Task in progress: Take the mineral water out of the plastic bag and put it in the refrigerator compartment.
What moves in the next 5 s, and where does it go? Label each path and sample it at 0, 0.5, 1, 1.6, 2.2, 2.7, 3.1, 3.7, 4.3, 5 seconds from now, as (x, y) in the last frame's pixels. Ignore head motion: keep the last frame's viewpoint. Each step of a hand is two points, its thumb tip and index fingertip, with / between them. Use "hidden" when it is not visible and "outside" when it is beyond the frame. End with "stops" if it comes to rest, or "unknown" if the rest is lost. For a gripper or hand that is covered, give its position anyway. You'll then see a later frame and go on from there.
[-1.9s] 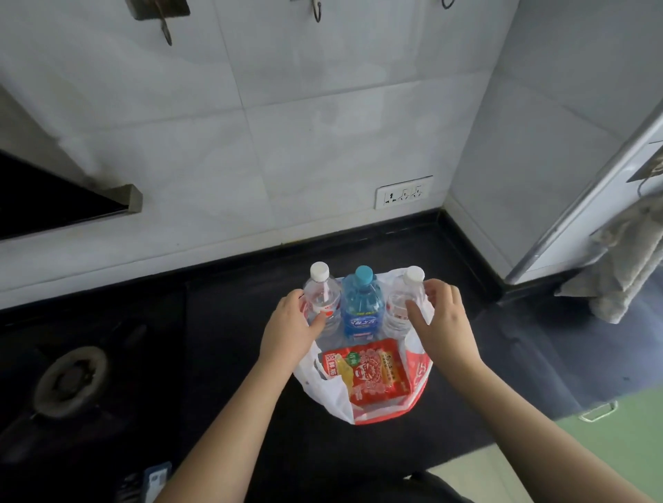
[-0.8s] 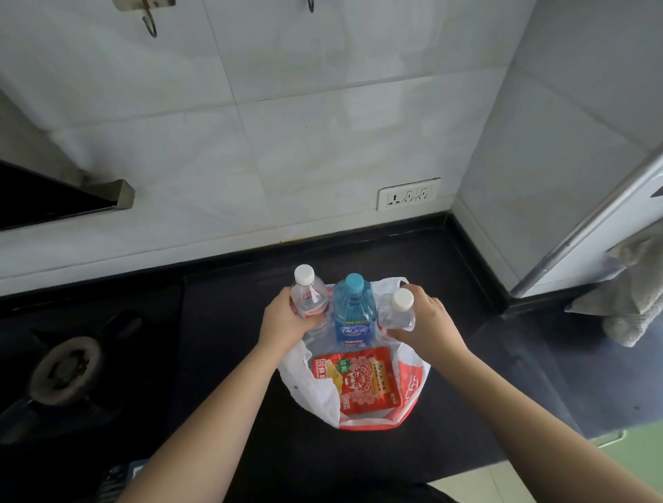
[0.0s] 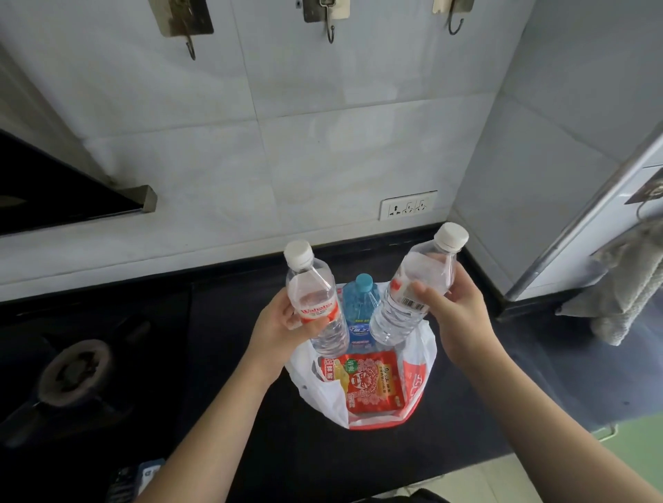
clear water bottle with red-white label: (316, 304) (286, 307) (281, 331) (331, 391) outside hidden hidden hidden hidden hidden
clear water bottle with red-white label: (414, 288) (428, 315) (427, 349) (477, 353) (389, 472) hidden hidden hidden hidden hidden
left hand: (334, 317)/(317, 284) (276, 296)/(302, 284) (256, 315)/(303, 313) (345, 393)/(352, 371) outside unknown
right hand: (411, 284)/(419, 257) (474, 268)/(420, 275) (482, 302)/(405, 305) (494, 325)/(439, 336) (411, 476)/(344, 474) unknown

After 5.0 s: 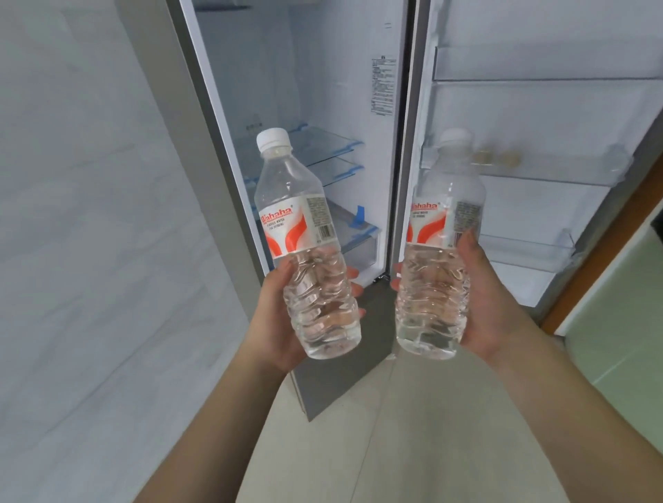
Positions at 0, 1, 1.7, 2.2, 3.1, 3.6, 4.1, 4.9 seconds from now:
clear water bottle with red-white label: (305, 249) (340, 151) (272, 127) (265, 116) (263, 117) (263, 114) (259, 112) (259, 118)
clear water bottle with red-white label: (440, 247) (405, 145) (319, 119) (296, 108) (287, 110) (283, 111) stops
left hand: (308, 264)/(350, 265) (352, 152)/(354, 168) (283, 128)/(275, 136) (279, 129)/(269, 125) (254, 131)/(245, 132) (262, 120)/(265, 124) (257, 117)/(269, 120) (284, 146)/(267, 137)
right hand: (462, 235)/(409, 245) (418, 126)/(383, 153) (316, 114)/(307, 125) (290, 113)/(293, 111) (306, 111)/(298, 112) (296, 113)/(287, 119) (291, 102)/(277, 114) (293, 112)/(291, 117)

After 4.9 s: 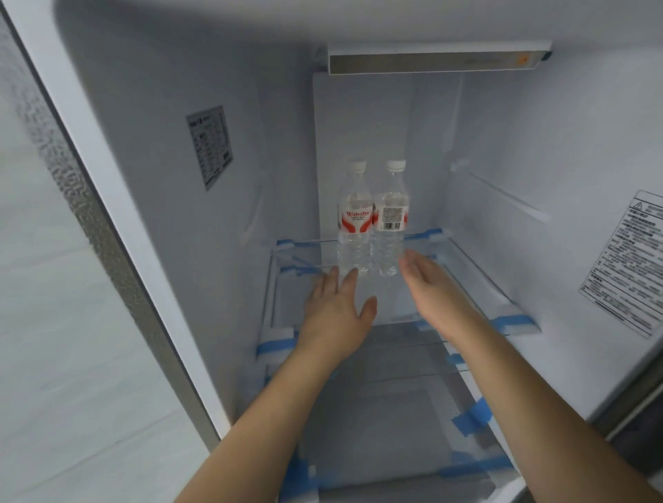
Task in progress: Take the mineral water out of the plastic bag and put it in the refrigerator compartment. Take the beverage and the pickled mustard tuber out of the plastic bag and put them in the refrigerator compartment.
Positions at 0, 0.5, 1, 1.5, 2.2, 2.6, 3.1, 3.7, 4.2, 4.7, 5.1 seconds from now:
left hand: (370, 297)/(350, 267) (388, 358)/(381, 310) (451, 448)/(441, 395) outside outside unknown
right hand: (402, 254)/(403, 247) (413, 358)/(425, 322) (487, 466)/(500, 428) outside outside unknown

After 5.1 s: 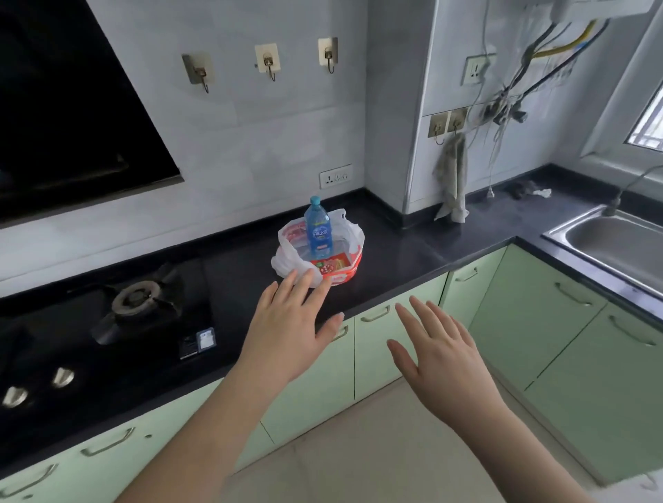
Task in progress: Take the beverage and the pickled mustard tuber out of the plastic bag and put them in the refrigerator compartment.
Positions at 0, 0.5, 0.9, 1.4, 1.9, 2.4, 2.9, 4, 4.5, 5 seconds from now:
blue beverage bottle: (319, 229) (319, 229) (319, 229) (319, 229) (319, 229) (318, 228) (321, 228) (323, 176) (328, 186) (307, 203)
red packet of pickled mustard tuber: (331, 264) (331, 264) (331, 264) (331, 264) (331, 264) (331, 264) (330, 262) (313, 229) (276, 212) (244, 216)
left hand: (336, 313)/(320, 284) (343, 273)/(330, 252) (331, 247)/(323, 228) (314, 243)/(309, 232) (318, 249)/(309, 257) (325, 268)/(311, 254) (325, 268)/(310, 256) (309, 233)/(302, 236) (279, 216)/(268, 218) (248, 223)/(237, 220)
right hand: (392, 342)/(400, 313) (380, 284)/(383, 260) (347, 245)/(351, 225) (329, 224)/(336, 211) (314, 214)/(325, 196) (305, 219)/(321, 208) (314, 221)/(328, 203) (315, 171)/(329, 157) (322, 178)/(331, 166) (299, 198)/(305, 176)

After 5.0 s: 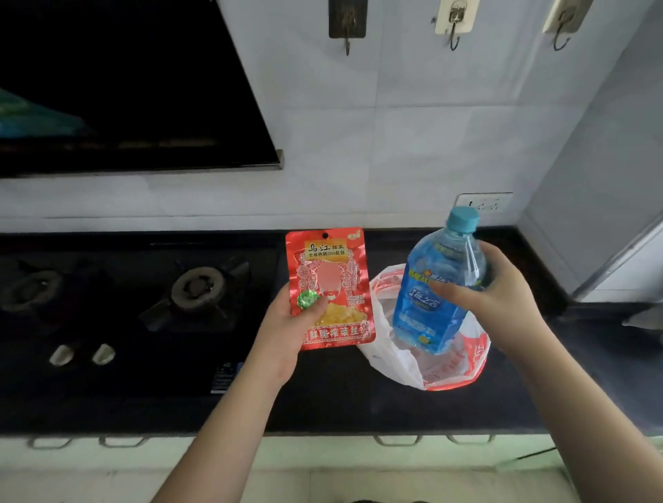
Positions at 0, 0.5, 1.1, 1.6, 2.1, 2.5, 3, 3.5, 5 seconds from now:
blue beverage bottle: (438, 284) (431, 323) (296, 502) hidden hidden hidden hidden hidden hidden
red packet of pickled mustard tuber: (329, 288) (316, 351) outside hidden hidden hidden hidden hidden hidden
left hand: (333, 294)/(320, 277) (321, 363)/(300, 342) outside unknown
right hand: (431, 285)/(454, 244) (440, 335)/(433, 280) outside/(274, 428) unknown

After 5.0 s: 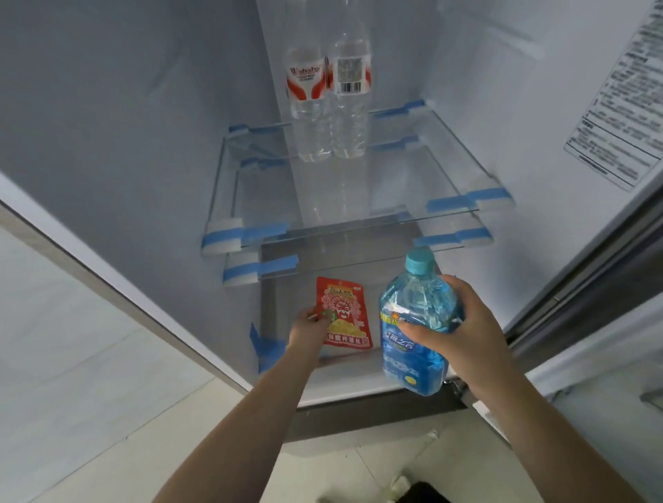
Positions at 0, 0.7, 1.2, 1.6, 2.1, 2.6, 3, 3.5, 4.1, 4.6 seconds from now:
blue beverage bottle: (418, 324) (409, 318) (373, 288) (340, 247) (340, 157) (336, 120) (333, 121) (334, 121) (332, 103) (332, 103)
red packet of pickled mustard tuber: (343, 313) (332, 304) stops
left hand: (334, 310)/(327, 312) (312, 309)/(318, 301) (336, 301)/(341, 272) (344, 312)/(328, 234) (347, 230)/(325, 179) (346, 181)/(316, 138) (344, 177)/(317, 139) (332, 178)/(297, 130) (327, 161)/(303, 118) (305, 181)/(301, 143)
right hand: (402, 328)/(424, 285) (394, 321)/(419, 275) (364, 298)/(390, 237) (343, 253)/(362, 194) (331, 159)/(365, 88) (333, 101)/(352, 52) (330, 109)/(358, 58) (343, 164)/(366, 120) (342, 144)/(360, 104) (354, 142)/(373, 119)

